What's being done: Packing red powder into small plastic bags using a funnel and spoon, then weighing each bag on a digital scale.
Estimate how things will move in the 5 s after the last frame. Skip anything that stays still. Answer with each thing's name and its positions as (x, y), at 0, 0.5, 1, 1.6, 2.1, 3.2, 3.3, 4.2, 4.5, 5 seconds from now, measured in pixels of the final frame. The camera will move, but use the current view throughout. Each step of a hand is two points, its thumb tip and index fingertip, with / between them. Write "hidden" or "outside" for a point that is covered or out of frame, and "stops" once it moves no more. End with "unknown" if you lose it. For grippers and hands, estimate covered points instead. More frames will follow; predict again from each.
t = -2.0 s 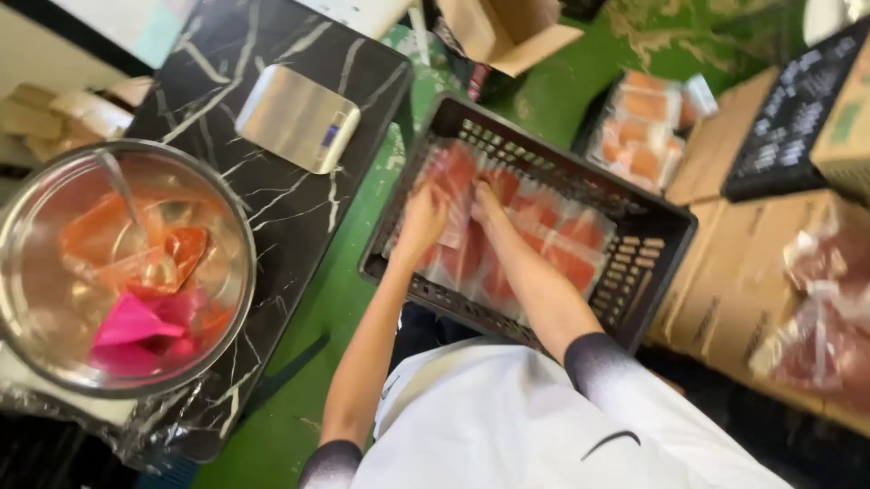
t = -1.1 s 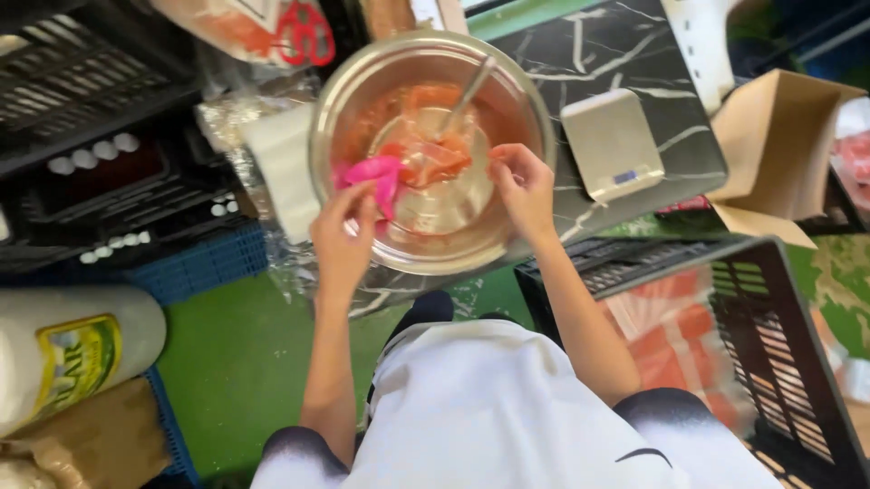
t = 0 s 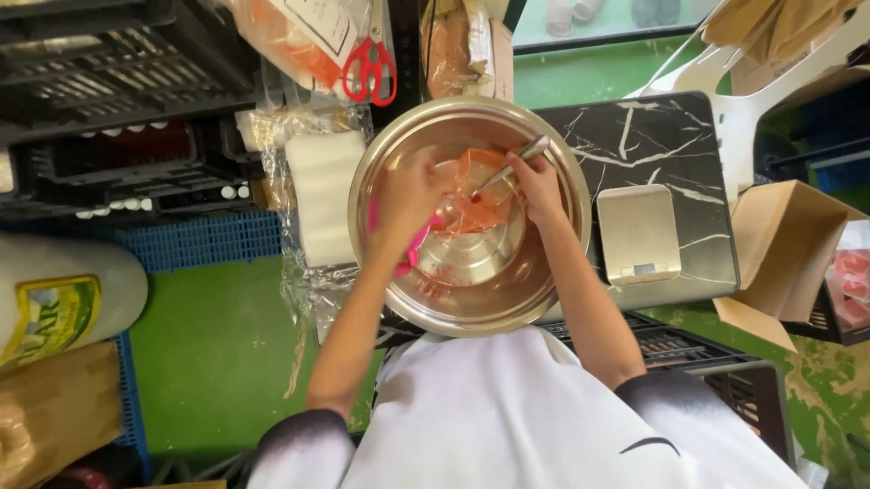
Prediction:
metal spoon: (496, 177) (482, 194) (525, 205) (596, 184) (511, 229) (498, 323) stops
clear red-stained powder supply bag: (473, 190) (470, 211) (479, 214) (474, 216) (468, 247) stops
frosted plastic zip pouch: hidden hidden hidden hidden hidden (325, 195) (324, 181) (470, 193) stops
left hand: (437, 161)/(426, 173) (436, 194)/(435, 203) (430, 196)/(431, 206) (429, 200)/(420, 213) (327, 166)/(323, 155) (303, 175)/(303, 172) (306, 183)/(305, 177) (510, 247)/(493, 239) (513, 251)/(492, 236) (518, 252)/(494, 231)
right hand: (509, 161)/(513, 164) (493, 176)/(492, 183) (508, 190)/(495, 183) (614, 125)/(582, 138) (527, 182)/(541, 169) (513, 223)/(513, 204) (492, 230)/(484, 213) (492, 245)/(479, 240) (517, 222)/(479, 199) (526, 222)/(485, 200)

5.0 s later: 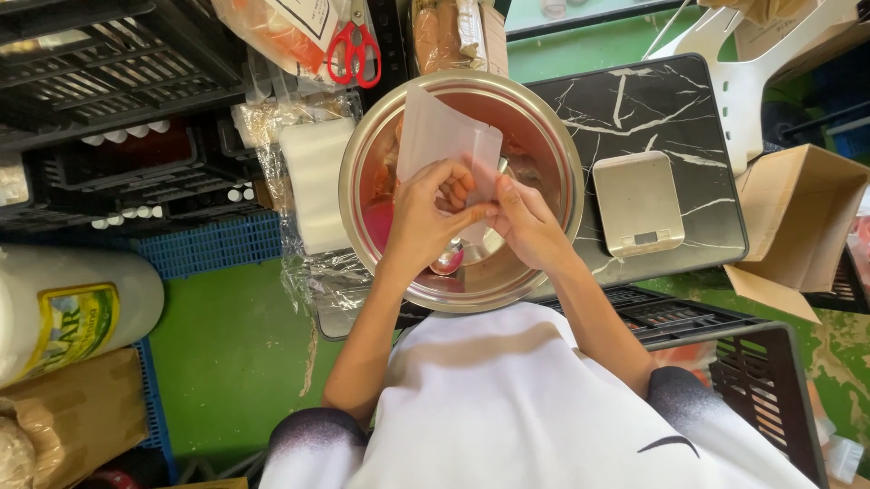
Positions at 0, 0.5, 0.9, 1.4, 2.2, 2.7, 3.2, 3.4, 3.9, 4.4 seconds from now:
frosted plastic zip pouch: (446, 149) (414, 140) (446, 124) (455, 128) (505, 113) (491, 138) (488, 131) (488, 133) (480, 169) (474, 190)
left hand: (497, 208)/(472, 189) (465, 197)/(458, 201) (463, 199)/(463, 201) (468, 184)/(460, 187) (508, 205)/(506, 196) (436, 104)/(445, 83) (404, 92)/(406, 65) (403, 97)/(408, 91) (399, 160)/(393, 160) (388, 174)/(392, 153)
right hand: (503, 177)/(463, 160) (475, 208)/(458, 164) (477, 196)/(487, 207) (495, 188)/(500, 207) (522, 186)/(510, 148) (555, 191)/(509, 165) (538, 201)/(520, 164) (530, 223)/(533, 168) (505, 225)/(542, 173) (514, 235)/(529, 179)

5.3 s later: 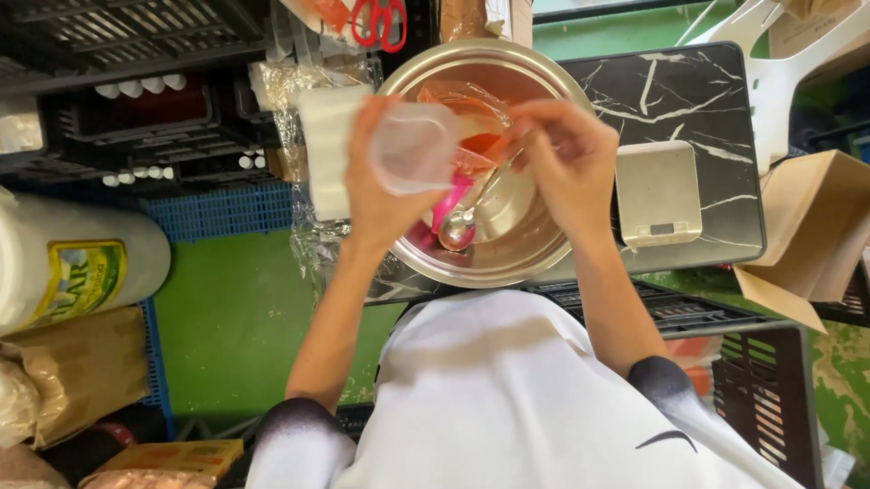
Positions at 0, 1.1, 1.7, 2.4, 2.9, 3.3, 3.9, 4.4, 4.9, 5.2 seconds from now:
pink plastic funnel: (450, 194) (450, 189) (444, 144) (448, 141) (519, 137) (502, 118) (461, 152) (408, 136) (357, 118) (351, 117)
clear red-stained powder supply bag: (470, 125) (470, 125) (470, 125) (484, 105) (488, 81) (507, 56) (542, 72) (549, 101) (522, 108) (492, 109)
frosted plastic zip pouch: (413, 149) (395, 181) (443, 203) (449, 211) (452, 201) (449, 187) (387, 203) (394, 232) (405, 218) (387, 223)
left hand: (463, 167)/(401, 107) (435, 189)/(338, 130) (477, 198)/(406, 130) (478, 211)/(446, 146) (508, 218)/(511, 128) (486, 207)/(506, 128) (432, 237)/(473, 137) (409, 223)/(426, 129) (415, 224)/(409, 140) (394, 219)/(391, 141)
right hand: (513, 146)/(488, 128) (462, 205)/(455, 194) (492, 163)/(473, 164) (505, 105)/(507, 114) (501, 108)/(515, 127) (526, 132)/(500, 141) (562, 89)/(521, 77) (625, 98)/(573, 74) (587, 128)/(579, 118) (530, 142)/(528, 134)

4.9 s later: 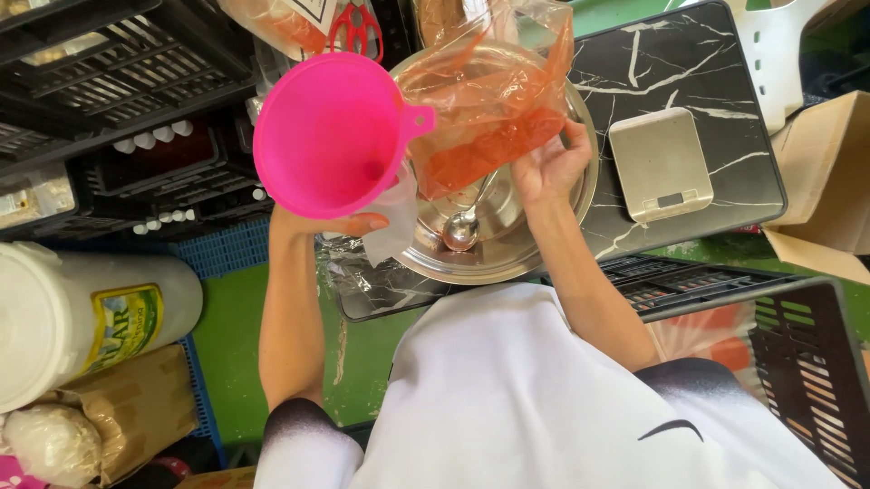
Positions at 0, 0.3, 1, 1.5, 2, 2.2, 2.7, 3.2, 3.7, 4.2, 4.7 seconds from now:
pink plastic funnel: (332, 136) (328, 136) (439, 118) (377, 83) (383, 102) (426, 125) (464, 129) (460, 123) (498, 127) (513, 128) (512, 116)
clear red-stained powder supply bag: (487, 102) (461, 108) (497, 35) (503, 83) (533, 92) (548, 83) (555, 74) (513, 72) (543, 69) (543, 67) (526, 47)
frosted plastic zip pouch: (390, 224) (375, 232) (399, 202) (417, 179) (422, 180) (430, 197) (455, 184) (453, 173) (484, 170) (497, 166) (495, 156)
left hand: (402, 229)/(380, 150) (383, 227)/(366, 153) (441, 204)/(422, 70) (420, 172)/(400, 86) (439, 171)/(403, 119) (460, 183)/(435, 167) (493, 192)/(448, 123) (490, 184)/(437, 104) (517, 184)/(465, 97) (529, 181)/(494, 107) (529, 168)/(489, 95)
right hand: (566, 111)/(556, 102) (514, 134)/(510, 126) (519, 106)/(479, 92) (518, 100)/(478, 94) (554, 87)/(527, 77) (580, 71)/(547, 57) (591, 64)/(594, 32) (586, 41)/(588, 24) (609, 47)/(590, 48) (601, 55)/(604, 53) (591, 53)/outside

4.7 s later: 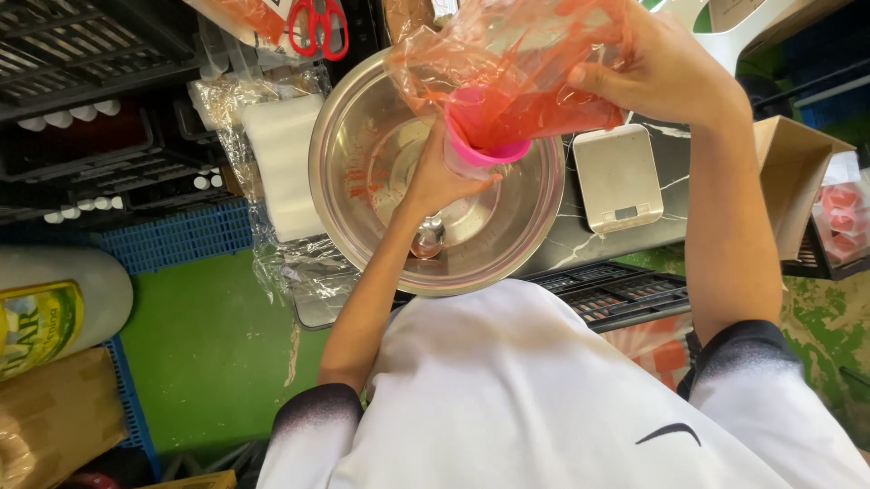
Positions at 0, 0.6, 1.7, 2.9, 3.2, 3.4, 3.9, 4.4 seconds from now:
pink plastic funnel: (485, 125) (481, 116) stops
clear red-stained powder supply bag: (514, 65) (477, 62) (472, 65) (441, 56) (442, 59) (448, 58) (421, 70) (417, 79)
frosted plastic zip pouch: (466, 164) (463, 156) (461, 156) (456, 150) (458, 152) (464, 154) (467, 154) hidden
left hand: (501, 180)/(463, 101) (499, 164)/(471, 112) (499, 165)/(470, 115) (494, 156)/(475, 121) (499, 156)/(482, 109) (499, 158)/(485, 120) (498, 158)/(479, 113) (500, 162)/(469, 98)
right hand: (574, 74)/(560, 10) (566, 51)/(583, 40) (581, 53)/(598, 35) (604, 21)/(620, 6) (623, 27)/outside (632, 14)/outside (611, 41)/(628, 19) (621, 53)/(630, 45)

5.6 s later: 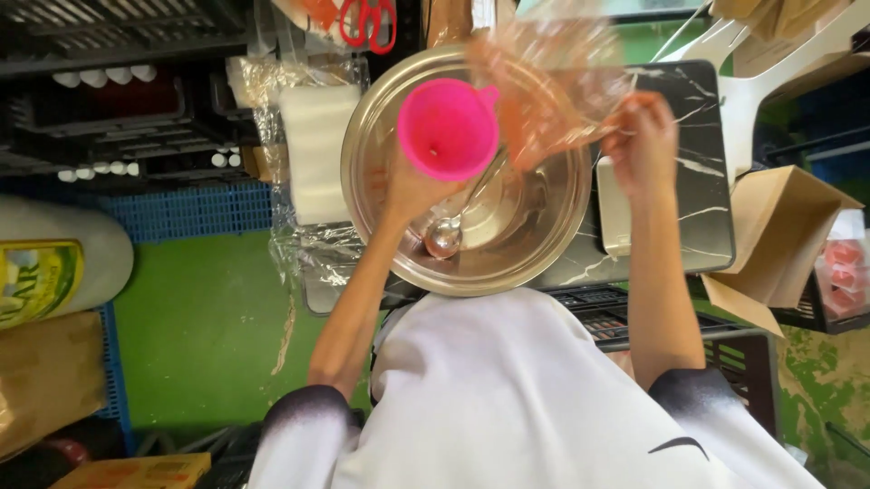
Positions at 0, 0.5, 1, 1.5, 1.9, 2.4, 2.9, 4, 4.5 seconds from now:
pink plastic funnel: (447, 129) (457, 131) (478, 116) (475, 96) (430, 149) (435, 153) (441, 159) stops
clear red-stained powder supply bag: (551, 92) (507, 160) (507, 127) stops
frosted plastic zip pouch: hidden (438, 179) (448, 167) (388, 161) (365, 165) (406, 170) (587, 163) (718, 174) (718, 174)
left hand: (482, 165)/(432, 85) (481, 185)/(453, 114) (488, 176)/(446, 104) (419, 167)/(355, 88) (385, 190)/(348, 65) (431, 227)/(430, 109) (530, 236)/(594, 92) (490, 216)/(495, 208) (460, 202)/(465, 123)
right hand: (632, 95)/(638, 100) (532, 118)/(528, 108) (511, 117)/(490, 94) (503, 105)/(500, 98) (445, 164)/(443, 147) (469, 149)/(458, 127) (605, 148)/(604, 149) (645, 197)/(647, 190) (479, 165)/(480, 191)

